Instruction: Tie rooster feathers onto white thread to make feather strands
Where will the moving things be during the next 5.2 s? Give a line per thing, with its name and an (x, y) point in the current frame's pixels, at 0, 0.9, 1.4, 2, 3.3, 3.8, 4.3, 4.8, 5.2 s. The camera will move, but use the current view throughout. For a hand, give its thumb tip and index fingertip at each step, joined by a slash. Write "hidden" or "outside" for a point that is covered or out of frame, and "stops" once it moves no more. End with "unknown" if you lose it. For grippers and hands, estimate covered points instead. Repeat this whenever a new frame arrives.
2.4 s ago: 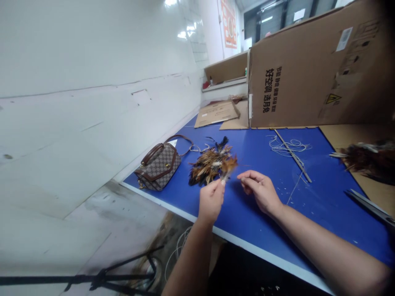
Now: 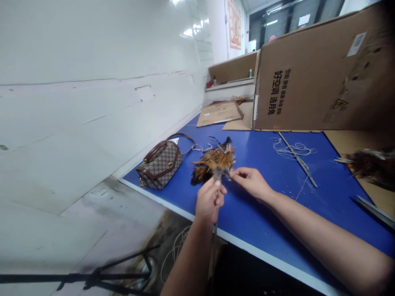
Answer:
small orange-brown feather tuft: (218, 167) (256, 172) (262, 168) (275, 145) (304, 165) (264, 150) (253, 157) (243, 155) (241, 153)
thin wooden stick: (214, 234) (238, 240) (238, 241) (250, 210) (257, 216) (242, 214) (234, 205) (233, 214) (228, 209)
white thread: (293, 151) (293, 151) (293, 151) (300, 154) (308, 152) (299, 151) stops
left hand: (220, 181)/(222, 180) (253, 189)/(251, 199) (257, 186)/(257, 188) (274, 161)/(269, 163) (300, 179)/(290, 184) (263, 162)/(259, 167) (251, 164)/(247, 167) (246, 164)/(238, 160) (239, 158)/(239, 161)
right hand: (230, 174)/(231, 180) (257, 188)/(251, 191) (292, 199)/(286, 201) (296, 200)/(295, 206) (302, 186)/(296, 184) (301, 184)/(295, 181) (295, 188)/(290, 186) (294, 190)/(288, 188) (293, 190)/(288, 189)

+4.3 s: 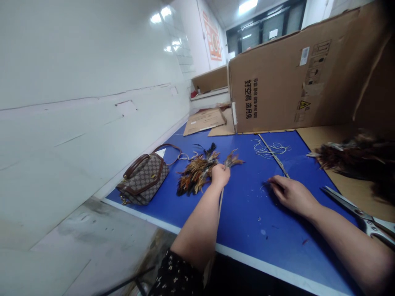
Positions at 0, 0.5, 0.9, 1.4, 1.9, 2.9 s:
small orange-brown feather tuft: (232, 160) (224, 160) (222, 157) (233, 169) stops
thin wooden stick: (220, 210) (220, 219) (215, 215) (215, 216) (227, 222) (244, 177)
left hand: (233, 167)/(230, 171) (229, 167)/(222, 165) (221, 163)/(223, 166) (224, 161)/(225, 167) (216, 159)/(218, 160) (225, 158)/(222, 154)
right hand: (272, 186)/(268, 184) (271, 188)/(266, 186) (270, 187)/(267, 187) (270, 188)/(266, 188) (272, 186)/(268, 185) (263, 196)/(256, 191)

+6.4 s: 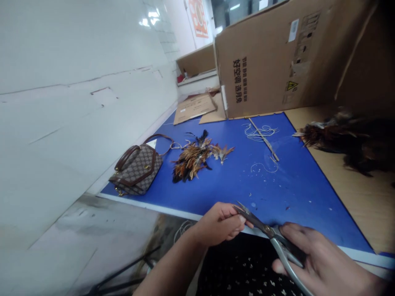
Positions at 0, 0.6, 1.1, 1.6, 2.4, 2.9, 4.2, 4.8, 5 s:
thin wooden stick: hidden hidden hidden hidden hidden (202, 189) (224, 162) (218, 165) (217, 161)
large metal scissors: (272, 234) (234, 234) (248, 227) (262, 189) (275, 163) (286, 162) (287, 167) (283, 166) (289, 148)
left hand: (250, 217)/(254, 229) (203, 225)/(212, 232) (221, 212)/(225, 216) (236, 175)/(234, 185) (254, 147)/(251, 156) (265, 145)/(259, 154) (264, 156)/(266, 161) (260, 157)/(261, 162) (252, 150)/(258, 145)
right hand: (279, 260)/(287, 250) (238, 254)/(243, 252) (254, 254)/(260, 244) (263, 207)/(273, 204) (268, 176)/(281, 176) (277, 176)/(287, 176) (277, 184)/(285, 179) (274, 181)/(282, 178) (281, 163)/(288, 163)

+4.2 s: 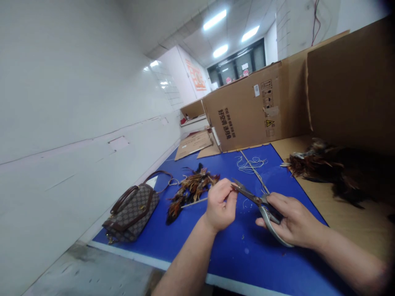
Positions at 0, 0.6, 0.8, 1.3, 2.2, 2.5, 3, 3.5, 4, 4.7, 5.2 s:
thin wooden stick: (199, 201) (194, 204) (189, 201) (204, 200) (225, 199) (226, 194) (225, 195) (226, 195) (274, 164) (273, 169) (273, 169)
large metal scissors: (260, 202) (257, 201) (262, 183) (273, 198) (251, 197) (251, 197) (251, 197) (251, 197) (251, 197) (265, 198) (282, 184)
left hand: (237, 192)/(241, 198) (236, 193)/(238, 198) (225, 187)/(230, 182) (175, 189)/(188, 202) (185, 180)/(192, 182) (192, 182)/(196, 178) (192, 184)/(194, 190) (191, 185)/(189, 183) (209, 185)/(211, 184) (242, 185)/(245, 186) (247, 201)/(247, 198)
right hand: (261, 221)/(269, 215) (260, 217)/(268, 214) (264, 197)/(273, 196) (280, 204)/(288, 204) (262, 212)/(261, 214) (265, 204)/(268, 209) (266, 204)/(262, 203) (266, 203)/(264, 203) (290, 180)/(292, 169) (281, 204)/(274, 198) (289, 192)/(291, 186)

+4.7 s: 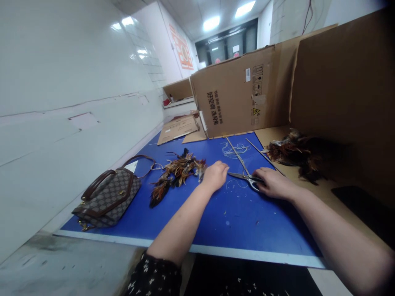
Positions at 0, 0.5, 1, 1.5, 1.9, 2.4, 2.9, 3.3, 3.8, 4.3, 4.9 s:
large metal scissors: (249, 178) (263, 167) (259, 171) stops
small dark brown feather tuft: hidden hidden hidden hidden hidden hidden hidden (275, 146) (279, 141) (239, 168) (237, 179)
left hand: (228, 168)/(230, 169) (231, 183)/(231, 180) (229, 180)/(232, 176) (230, 178)/(232, 177) (230, 177)/(232, 176) (229, 176)/(232, 176) (228, 175)/(231, 174) (227, 174)/(230, 173) (227, 173)/(230, 173) (230, 172)/(232, 170) (232, 173)/(234, 174)
right hand: (260, 184)/(254, 179) (267, 174)/(269, 169) (268, 166)/(271, 165) (279, 165)/(289, 154) (278, 161)/(282, 159) (278, 163)/(288, 151) (271, 151)/(269, 148) (272, 149)/(276, 147) (281, 142)/(281, 141) (240, 167)/(241, 166) (238, 178)/(235, 176)

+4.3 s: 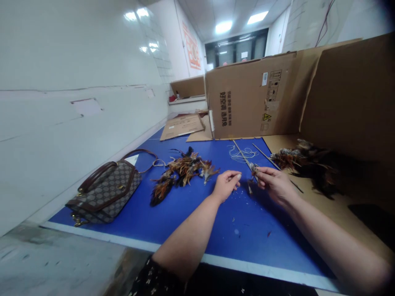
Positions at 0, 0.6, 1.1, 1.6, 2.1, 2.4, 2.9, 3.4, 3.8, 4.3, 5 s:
small dark brown feather tuft: (253, 173) (249, 185) (246, 185) (248, 187) (246, 186) (247, 186) (246, 187) (247, 188) (249, 189) (245, 188) (249, 186)
left hand: (242, 176)/(242, 174) (245, 178)/(246, 179) (245, 177)/(244, 179) (246, 179)/(246, 178) (246, 178)/(246, 178) (247, 180)/(249, 179) (238, 173)/(238, 174) (246, 179)/(244, 182) (249, 182)/(247, 187) (246, 181)/(245, 184) (246, 179)/(245, 183)
right hand: (256, 172)/(255, 171) (251, 184)/(247, 181) (247, 182)/(248, 189) (246, 183)/(248, 194) (244, 185)/(247, 196) (245, 185)/(248, 195) (250, 180)/(248, 187) (248, 181)/(248, 183) (248, 181)/(246, 179) (246, 184)/(242, 177) (250, 179)/(249, 176)

